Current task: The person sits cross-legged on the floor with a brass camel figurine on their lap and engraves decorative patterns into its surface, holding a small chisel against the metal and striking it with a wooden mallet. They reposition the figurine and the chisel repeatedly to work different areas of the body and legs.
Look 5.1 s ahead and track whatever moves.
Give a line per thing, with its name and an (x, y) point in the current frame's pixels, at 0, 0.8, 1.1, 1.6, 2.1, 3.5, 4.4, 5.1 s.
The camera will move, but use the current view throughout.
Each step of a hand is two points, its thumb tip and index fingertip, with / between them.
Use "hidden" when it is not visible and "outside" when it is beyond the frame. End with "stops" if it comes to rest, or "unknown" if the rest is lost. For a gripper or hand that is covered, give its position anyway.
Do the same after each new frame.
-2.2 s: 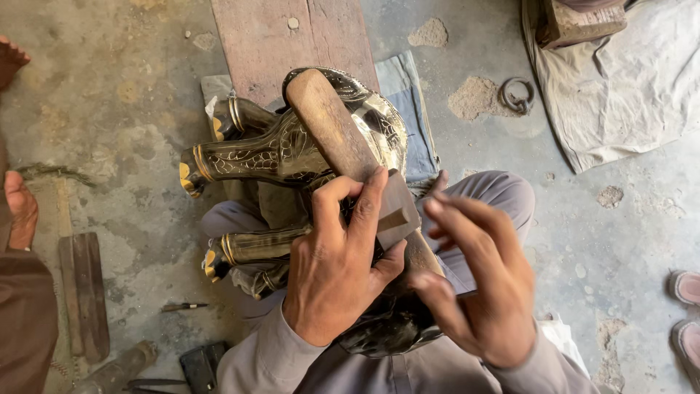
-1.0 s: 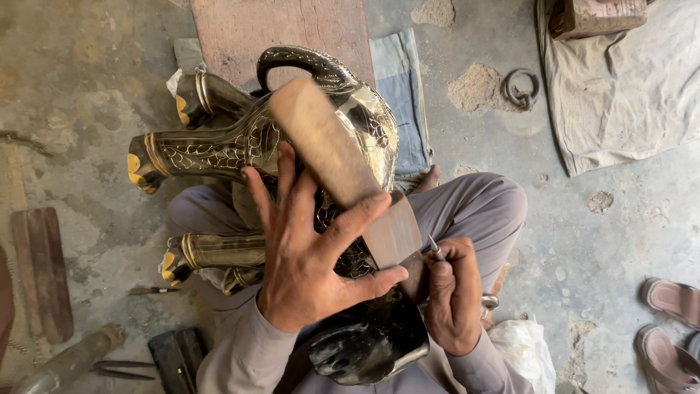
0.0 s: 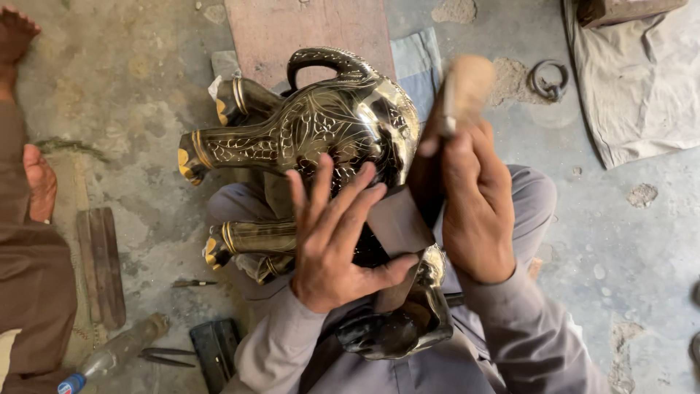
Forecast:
engraved brass animal figurine: (350, 170) (353, 181) (351, 193) (356, 199) (357, 202) (351, 191) (351, 187) (355, 181)
wooden mallet stick: (440, 148) (374, 142) (357, 143) (351, 142) (349, 130) (351, 140) (335, 141) (326, 141)
small engraving chisel: (447, 118) (466, 221) (461, 267) (440, 269) (440, 269) (437, 227) (456, 250) (463, 248)
small grey-brown sharpening stone: (398, 223) (413, 227) (408, 230) (410, 234) (413, 232) (417, 218) (429, 221) (437, 216)
left hand: (417, 257)/(377, 184) (427, 263)/(404, 188) (426, 264)/(395, 200) (428, 267)/(396, 201) (432, 267)/(398, 205) (434, 254)/(402, 187) (446, 256)/(416, 188) (454, 259)/(425, 187)
right hand: (450, 138)/(419, 148) (472, 228)/(449, 228) (465, 270)/(465, 251) (453, 289)/(450, 269) (458, 294)/(454, 267) (445, 261)/(457, 240) (464, 255)/(473, 241) (473, 254)/(481, 244)

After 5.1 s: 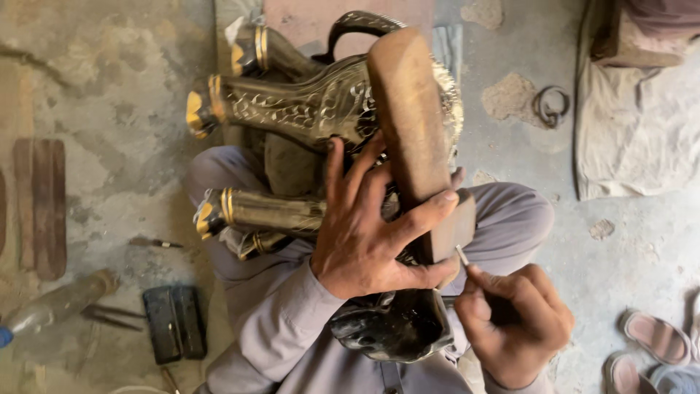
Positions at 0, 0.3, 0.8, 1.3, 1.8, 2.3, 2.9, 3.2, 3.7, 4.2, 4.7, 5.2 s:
wooden mallet stick: (418, 142) (417, 142) (415, 138) (412, 139) (400, 144) (399, 148) (413, 140) (413, 141) (416, 135) (415, 140) (421, 136) (414, 135)
small engraving chisel: (465, 260) (464, 264) (462, 242) (465, 223) (460, 280) (455, 268) (462, 258) (465, 253) (464, 231) (464, 245) (468, 245) (466, 227)
left hand: (456, 270)/(451, 197) (457, 271)/(454, 197) (455, 269)/(450, 195) (454, 271)/(448, 195) (448, 281)/(438, 200) (450, 294)/(446, 208) (454, 282)/(451, 201) stops
right hand: (474, 268)/(484, 260) (474, 266)/(484, 261) (470, 264)/(480, 258) (472, 253)/(482, 242) (462, 289)/(471, 266) (461, 281)/(468, 269) (474, 259)/(474, 244) (480, 253)/(480, 240) stops

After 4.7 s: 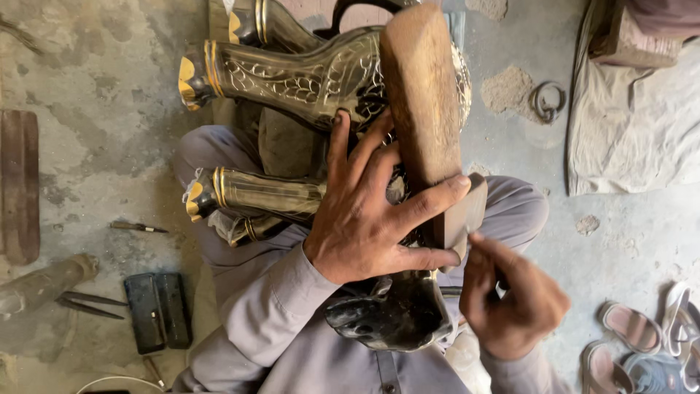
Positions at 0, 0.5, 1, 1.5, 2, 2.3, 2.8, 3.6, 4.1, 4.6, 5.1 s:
engraved brass animal figurine: (385, 164) (387, 161) (385, 161) (378, 171) (377, 179) (376, 183) (377, 179) (380, 168) (385, 166) (388, 160) (388, 160)
wooden mallet stick: (429, 120) (422, 119) (428, 127) (413, 123) (402, 127) (399, 127) (404, 123) (409, 122) (417, 119) (423, 119) (424, 118)
small engraving chisel: (470, 234) (469, 217) (469, 242) (470, 267) (454, 268) (453, 260) (456, 253) (461, 224) (463, 228) (467, 227) (471, 213)
small grey-brown sharpening stone: (464, 213) (459, 212) (462, 215) (451, 220) (447, 224) (448, 225) (451, 222) (453, 210) (455, 212) (461, 208) (461, 209)
left hand: (459, 267)/(464, 183) (456, 266)/(462, 184) (457, 268)/(462, 186) (450, 270)/(455, 187) (447, 275)/(450, 194) (449, 276)/(452, 196) (452, 275)/(455, 192) (456, 264)/(458, 182) stops
right hand: (481, 241)/(480, 230) (482, 239)/(483, 226) (481, 238)/(481, 225) (466, 272)/(473, 252) (459, 277)/(468, 257) (457, 277)/(469, 258) (466, 261)/(474, 248) (481, 240)/(477, 226) (482, 243)/(478, 229) (484, 236)/(480, 227) (484, 233)/(480, 223)

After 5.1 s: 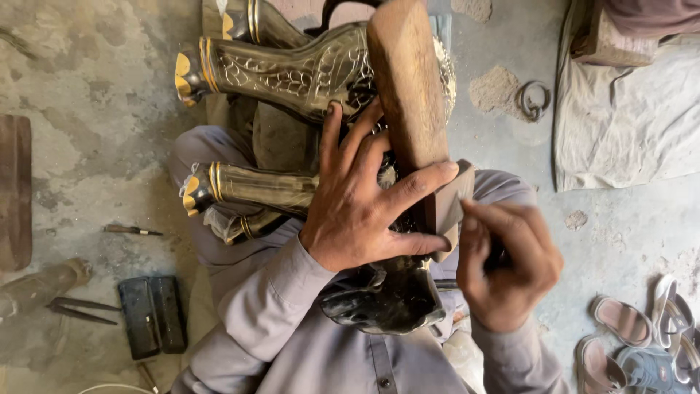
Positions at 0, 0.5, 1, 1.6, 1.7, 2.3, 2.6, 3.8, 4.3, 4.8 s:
wooden mallet stick: (413, 109) (417, 114) (414, 116) (457, 127) (457, 127) (457, 127) (457, 127) hidden (581, 128) (526, 57)
small engraving chisel: (462, 201) (459, 225) (475, 205) (451, 238) (461, 236) (476, 258) (390, 284) (226, 187) (377, 82) (404, 97)
small grey-brown sharpening stone: (452, 198) (455, 197) (450, 205) (150, 210) (98, 220) (184, 240) (184, 233) stops
left hand: (451, 252)/(452, 169) (452, 249)/(452, 166) (442, 245)/(444, 174) (163, 229)/(111, 233) (105, 229)/(74, 233) (178, 226)/(156, 217) (317, 302)/(316, 273) (256, 202)/(242, 172) (391, 121)/(383, 66) (413, 122)/(417, 84)
right hand: (475, 220)/(471, 211) (477, 227)/(471, 213) (472, 224)/(489, 204) (476, 209)/(480, 174) (491, 212)/(495, 183) (531, 269)/(530, 274) (440, 293)/(452, 286) (398, 119)/(407, 110) (524, 147)/(557, 128) (557, 81)/(576, 29)

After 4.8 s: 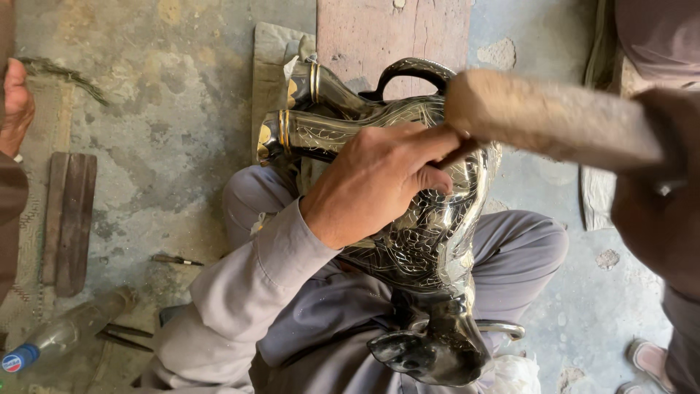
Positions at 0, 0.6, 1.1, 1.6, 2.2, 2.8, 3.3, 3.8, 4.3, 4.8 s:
wooden mallet stick: (569, 123) (578, 151) (601, 198) (641, 95) (357, 32) (545, 58) (577, 258) (545, 147) (523, 137) (542, 61)
small engraving chisel: (454, 155) (459, 162) (443, 159) (427, 159) (361, 144) (413, 144) (448, 220) (424, 153) (400, 167) (399, 151)
left hand: (463, 178)/(466, 144) (459, 191)/(480, 146) (454, 185)/(455, 152) (432, 186)/(424, 150) (396, 153)/(372, 152) (427, 178)/(411, 148) (417, 205)/(451, 204) (429, 181)/(427, 134) (422, 180)/(395, 159) (420, 180)/(405, 153)
right hand: (597, 141)/(616, 100) (604, 166)/(626, 139) (599, 222)/(630, 193) (584, 162)/(581, 122) (452, 34)/(444, 20) (589, 132)/(566, 76) (569, 219)/(607, 193) (603, 186)/(605, 151) (599, 162)/(590, 108) (583, 114)/(573, 72)

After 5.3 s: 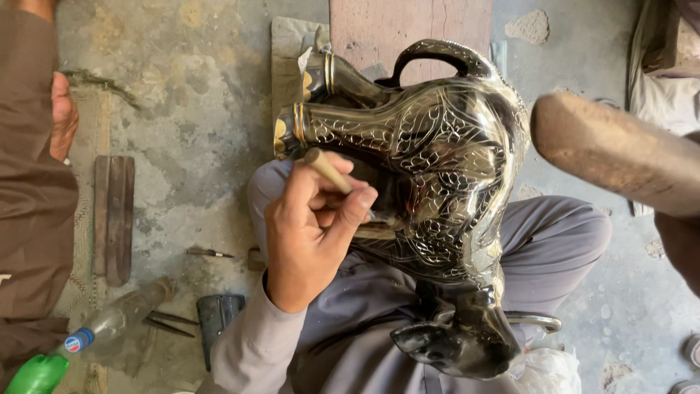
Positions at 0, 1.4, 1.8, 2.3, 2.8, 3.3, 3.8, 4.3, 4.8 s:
wooden mallet stick: (629, 155) (328, 250) (500, 150) (689, 199) (644, 228) (568, 160) (377, 222) (310, 348) (402, 254)
small engraving chisel: (334, 177) hidden (396, 213) (447, 224) (468, 215) (397, 222) hidden hidden hidden
left hand: (371, 189)/(350, 166) (392, 235)/(370, 222) (423, 227)/(400, 216) (449, 247)/(446, 210) (458, 243)/(465, 219) (416, 229)/(398, 216) (407, 234)/(393, 233) (405, 246)/(393, 236) (405, 241)/(394, 223)
right hand: (628, 186)/(633, 149) (393, 200)/(408, 184) (627, 165)/(576, 108) (650, 239)/(668, 209) (629, 241)/(657, 223) (640, 186)/(626, 160) (493, 212)/(465, 180) (410, 271)/(390, 248) (488, 224)/(470, 201)

